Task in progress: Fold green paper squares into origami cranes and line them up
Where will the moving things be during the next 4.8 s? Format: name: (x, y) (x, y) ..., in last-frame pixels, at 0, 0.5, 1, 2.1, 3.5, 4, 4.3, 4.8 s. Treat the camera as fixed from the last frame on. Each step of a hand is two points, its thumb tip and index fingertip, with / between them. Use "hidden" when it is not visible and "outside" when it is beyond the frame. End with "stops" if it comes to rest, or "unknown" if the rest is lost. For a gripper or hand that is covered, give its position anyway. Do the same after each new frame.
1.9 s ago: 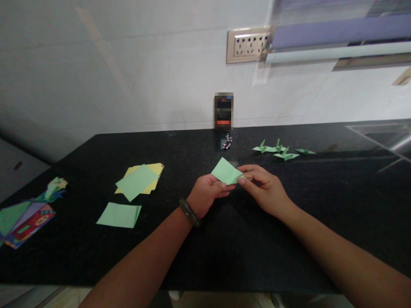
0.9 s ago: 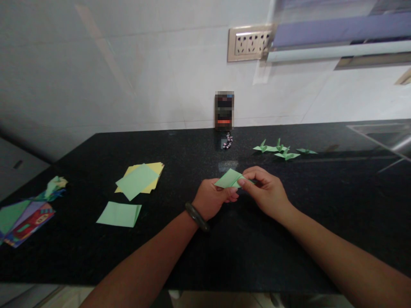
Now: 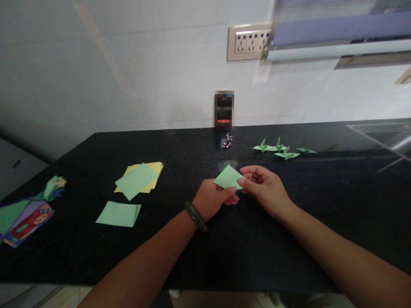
left hand: (238, 189)/(238, 190) (238, 187)/(235, 190) (238, 186)/(238, 197) (237, 187)/(240, 194) (237, 187)/(235, 195) (239, 187)/(236, 197) (235, 185)/(233, 194) (231, 181)/(230, 194)
right hand: (238, 180)/(241, 174) (240, 178)/(242, 180) (240, 177)/(240, 182) (240, 175)/(243, 184) (239, 178)/(239, 186) (242, 175)/(244, 182) (234, 187)/(235, 186) (243, 177)/(248, 182)

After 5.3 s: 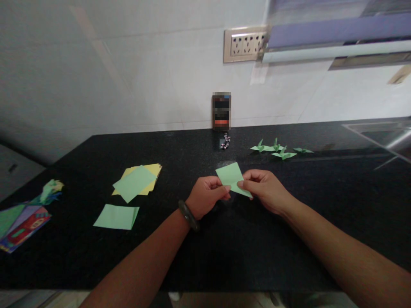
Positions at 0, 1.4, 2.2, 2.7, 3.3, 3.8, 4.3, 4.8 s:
light green folded origami paper: (232, 178) (231, 193) (228, 175) (234, 176) (231, 174) (229, 173) (231, 174) (233, 175)
left hand: (234, 187)/(231, 190) (227, 179)/(225, 188) (232, 186)/(227, 189) (230, 182)/(230, 185) (228, 179)/(227, 187) (230, 182)/(233, 183) (230, 185)/(235, 186) (232, 189)/(236, 188)
right hand: (236, 185)/(242, 189) (241, 175)/(235, 179) (234, 183)/(239, 188) (230, 186)/(230, 184) (241, 188)/(230, 189) (238, 185)/(231, 186) (239, 179)/(240, 183) (240, 179)/(240, 182)

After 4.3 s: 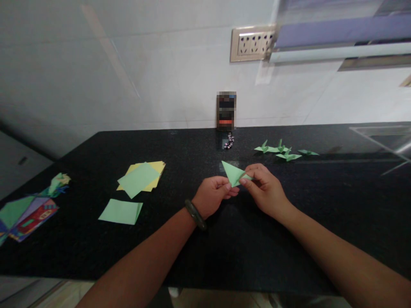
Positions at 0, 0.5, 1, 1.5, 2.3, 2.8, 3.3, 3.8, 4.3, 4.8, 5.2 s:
left hand: (233, 185)/(238, 186) (235, 189)/(239, 188) (240, 190)/(237, 195) (239, 190)/(236, 198) (241, 191)/(238, 199) (241, 191)/(239, 199) (239, 186)/(238, 196) (236, 184)/(236, 192) (242, 193)/(241, 199) stops
right hand: (242, 179)/(242, 183) (243, 179)/(243, 182) (241, 182)/(241, 186) (240, 179)/(244, 174) (239, 179)/(244, 174) (239, 181)/(242, 174) (236, 186)/(241, 189) (260, 161)/(265, 167) (239, 181)/(245, 187) (238, 184)/(240, 185) (241, 181)/(240, 181)

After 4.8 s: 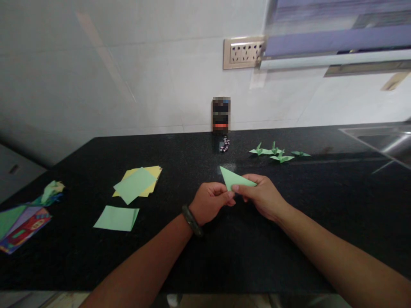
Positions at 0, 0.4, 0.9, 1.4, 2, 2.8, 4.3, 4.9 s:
light green folded origami paper: (234, 180) (234, 181) (238, 191) (233, 185) (232, 186) (234, 189) (245, 192) (244, 195)
left hand: (237, 193)/(235, 201) (236, 194)/(234, 203) (233, 193)/(231, 203) (228, 182)/(226, 190) (228, 182)/(227, 191) (230, 184)/(228, 193) (231, 182)/(236, 195) (236, 190)/(239, 193)

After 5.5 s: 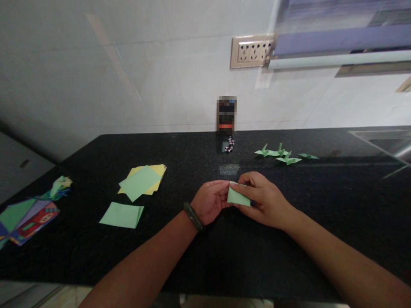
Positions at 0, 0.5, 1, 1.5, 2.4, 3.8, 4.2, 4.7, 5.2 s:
light green folded origami paper: (238, 196) (233, 191) (239, 186) (241, 196) (236, 193) (238, 186) (239, 184) (242, 188) (242, 193)
left hand: (230, 182)/(237, 185) (231, 179)/(229, 182) (243, 194)/(237, 193) (246, 195)/(244, 201) (237, 185)/(238, 193) (234, 183)/(234, 184) (235, 182)/(236, 184) (238, 186)/(240, 185) (237, 186)/(239, 188)
right hand: (238, 204)/(228, 185) (239, 184)/(237, 185) (241, 184)/(243, 186) (241, 186)/(245, 197) (238, 189)/(241, 191) (243, 182)/(248, 178) (242, 182)/(249, 175) (241, 186)/(240, 185) (240, 187)/(240, 188)

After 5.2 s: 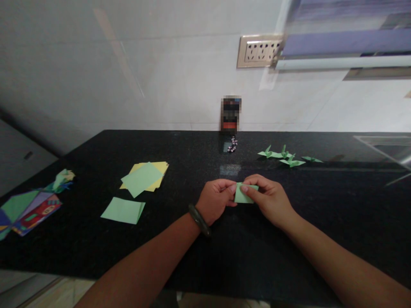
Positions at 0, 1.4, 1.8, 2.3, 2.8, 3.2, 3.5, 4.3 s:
left hand: (240, 186)/(242, 188) (239, 188)/(242, 189) (237, 188)/(241, 190) (238, 188)/(242, 189) (242, 189)/(241, 192) (236, 185)/(237, 192) stops
right hand: (243, 187)/(243, 188) (241, 189)/(243, 189) (242, 189)/(242, 191) (242, 188)/(241, 191) (243, 189)/(242, 191) (240, 190)/(239, 189) (239, 189)/(240, 191) (237, 196)/(241, 201)

